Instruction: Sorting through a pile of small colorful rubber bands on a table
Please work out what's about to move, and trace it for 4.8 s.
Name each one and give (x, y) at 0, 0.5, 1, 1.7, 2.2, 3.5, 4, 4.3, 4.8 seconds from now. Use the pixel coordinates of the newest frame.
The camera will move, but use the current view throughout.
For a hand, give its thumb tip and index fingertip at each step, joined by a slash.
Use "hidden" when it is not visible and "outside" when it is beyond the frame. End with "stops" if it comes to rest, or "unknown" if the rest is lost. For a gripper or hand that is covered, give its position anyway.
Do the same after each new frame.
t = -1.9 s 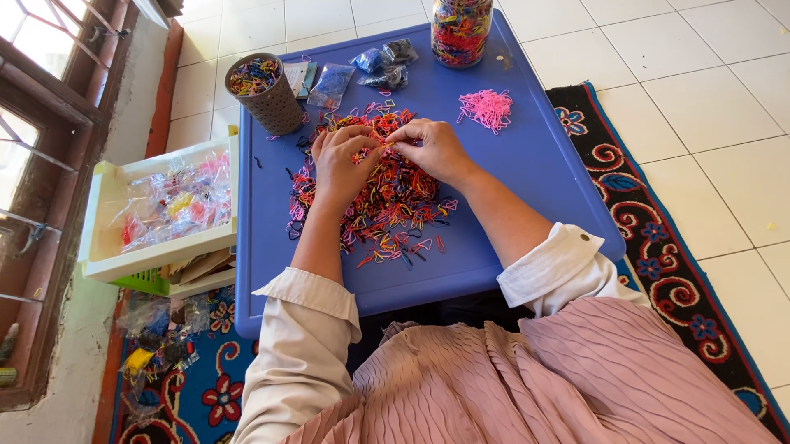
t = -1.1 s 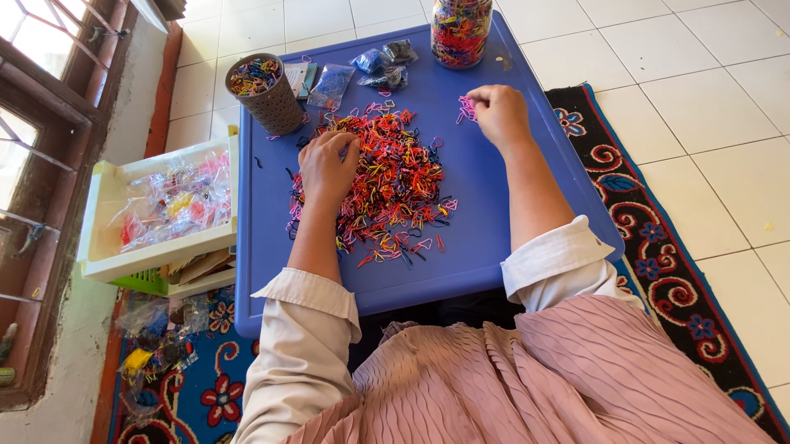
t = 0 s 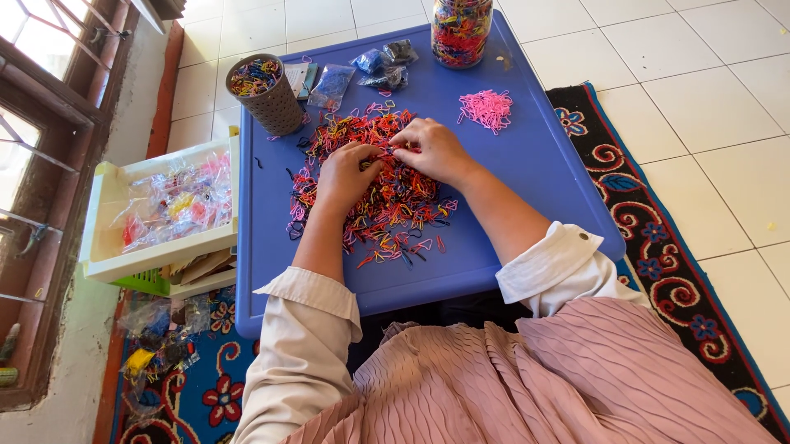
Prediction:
left hand: (381, 164)/(383, 154) (380, 150)/(381, 145) (374, 157)/(378, 147) (382, 166)/(380, 147) (390, 171)/(389, 153) (373, 151)/(372, 147) (381, 168)/(384, 159) (394, 177)/(393, 163) (383, 156)/(382, 154)

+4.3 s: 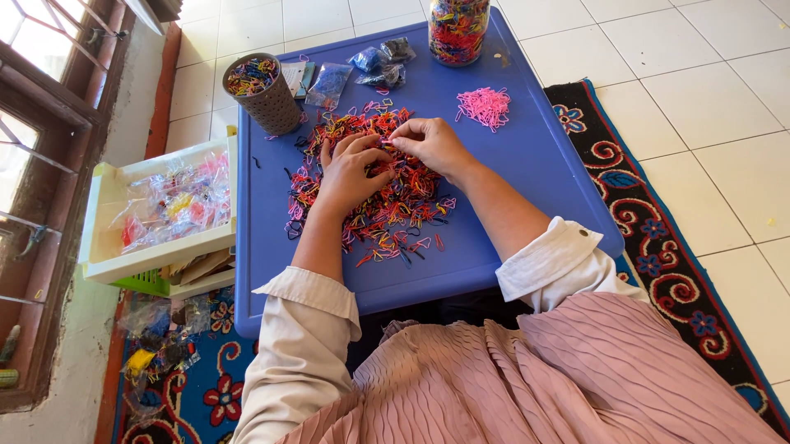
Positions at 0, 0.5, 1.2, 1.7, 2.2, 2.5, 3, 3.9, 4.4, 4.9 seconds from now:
small bunch of pink rubber bands: (389, 142) (386, 142) (379, 149) (383, 145) (381, 147) (380, 147) (380, 146) (403, 128) (479, 95) hidden
left hand: (393, 176)/(391, 161) (381, 155)/(380, 153) (381, 155)/(377, 153) (386, 161)/(381, 150) (386, 158)/(380, 156) (386, 159)/(379, 155) (385, 154)/(378, 156) (387, 158)/(380, 146) (374, 154)/(379, 148) (374, 152)/(377, 151)
right hand: (393, 142)/(389, 140) (391, 142)/(389, 139) (380, 155)/(378, 147) (384, 147)/(382, 138) (381, 148)/(380, 141) (381, 149)/(379, 143) (383, 148)/(380, 147) (407, 130)/(402, 125) (483, 93)/(479, 91) (425, 140)/(419, 135)

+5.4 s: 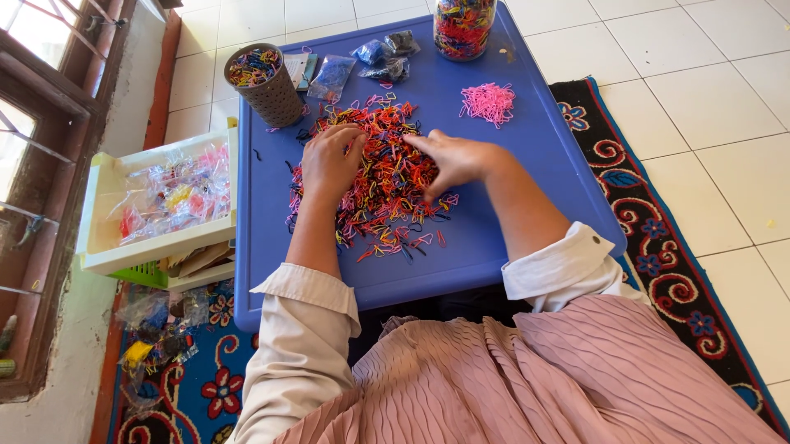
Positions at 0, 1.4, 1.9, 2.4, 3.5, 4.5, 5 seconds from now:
left hand: (363, 135)/(364, 134) (375, 154)/(375, 146) (378, 150)/(381, 141) (377, 145)/(380, 139) (391, 150)/(385, 144) (378, 148)/(379, 143) (380, 147)/(371, 119)
right hand: (424, 205)/(405, 135) (397, 154)/(393, 152) (389, 144)/(378, 131) (394, 138)/(388, 133) (389, 146)/(386, 140) (379, 158)/(376, 138) (384, 146)/(375, 124)

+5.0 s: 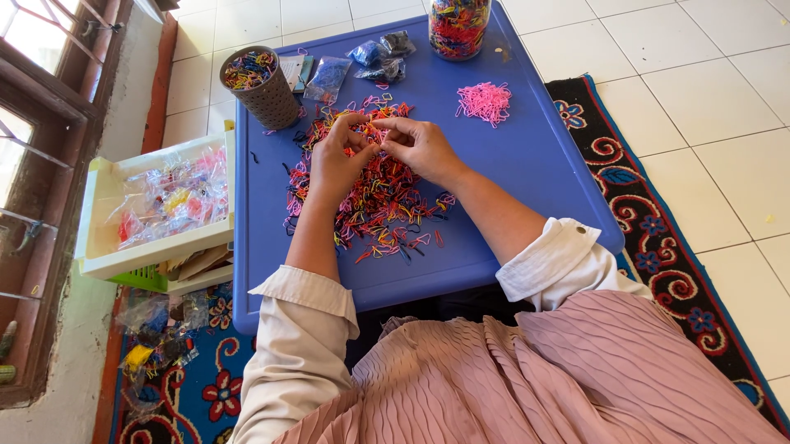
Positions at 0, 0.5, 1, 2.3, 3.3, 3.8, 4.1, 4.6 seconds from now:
pink rubber band: (379, 142) (377, 151) (461, 101) hidden hidden hidden hidden hidden
small bunch of pink rubber bands: hidden hidden hidden hidden hidden (404, 135) (423, 114) (471, 93)
left hand: (377, 149)/(368, 120) (381, 161)/(377, 120) (351, 141)/(350, 138) (354, 139)/(362, 138) (368, 154)/(369, 152) stops
right hand: (381, 147)/(371, 125) (380, 152)/(377, 153) (466, 106)/(462, 97) (391, 144)/(388, 141) (411, 147)/(411, 146) (403, 138)/(402, 138) (425, 116)/(424, 116) (481, 91)/(468, 91)

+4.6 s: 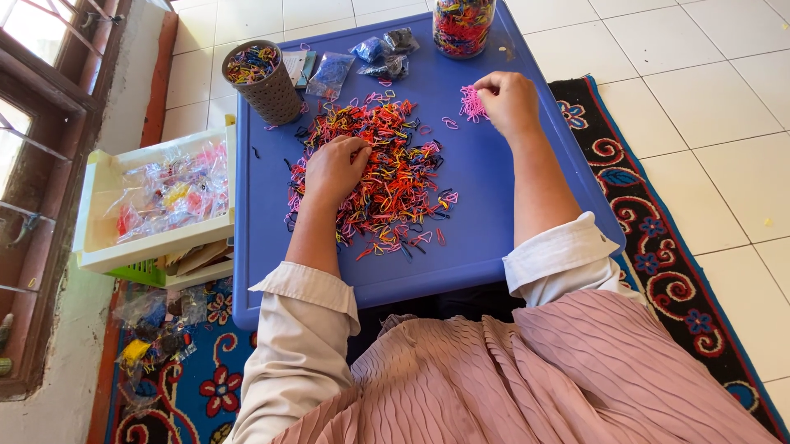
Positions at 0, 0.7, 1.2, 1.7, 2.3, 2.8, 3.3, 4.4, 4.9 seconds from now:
left hand: (369, 147)/(369, 147) (369, 149)/(369, 147) (361, 141)/(363, 141) (364, 140)/(366, 142) (390, 144)/(383, 149) (378, 139)/(378, 144) (378, 139)/(378, 146) (383, 157)/(385, 145) (379, 145)/(381, 135)
right hand: (485, 89)/(472, 89) (433, 139)/(432, 133) (412, 142)/(407, 131) (413, 172)/(413, 165) (387, 148)/(386, 144) (394, 143)/(386, 135) (378, 155)/(375, 135) (400, 138)/(387, 139) (386, 142)/(384, 137)

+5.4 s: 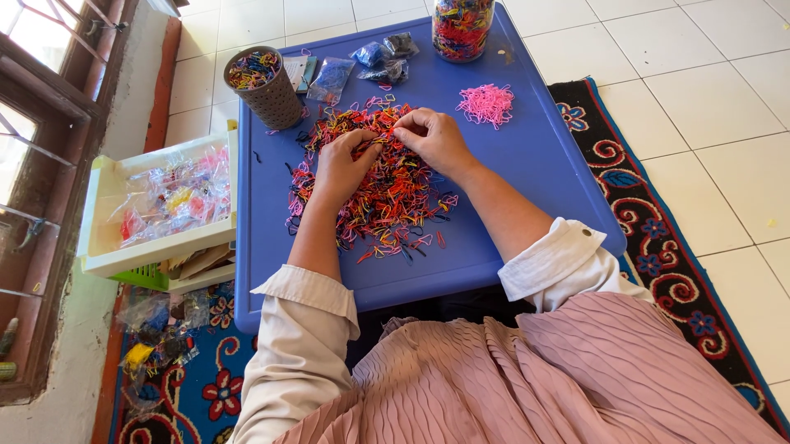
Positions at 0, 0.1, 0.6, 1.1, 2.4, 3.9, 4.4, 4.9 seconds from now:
left hand: (379, 145)/(378, 138) (379, 146)/(379, 138) (385, 147)/(382, 139) (372, 145)/(376, 127) (369, 145)/(371, 141) (377, 162)/(376, 158) (369, 142)/(370, 141) (372, 146)/(369, 135)
right hand: (397, 132)/(394, 130) (398, 133)/(395, 128) (387, 139)/(387, 137) (394, 133)/(393, 132) (410, 133)/(407, 133) (393, 152)/(390, 141) (394, 151)/(391, 151) (388, 146)/(382, 133)

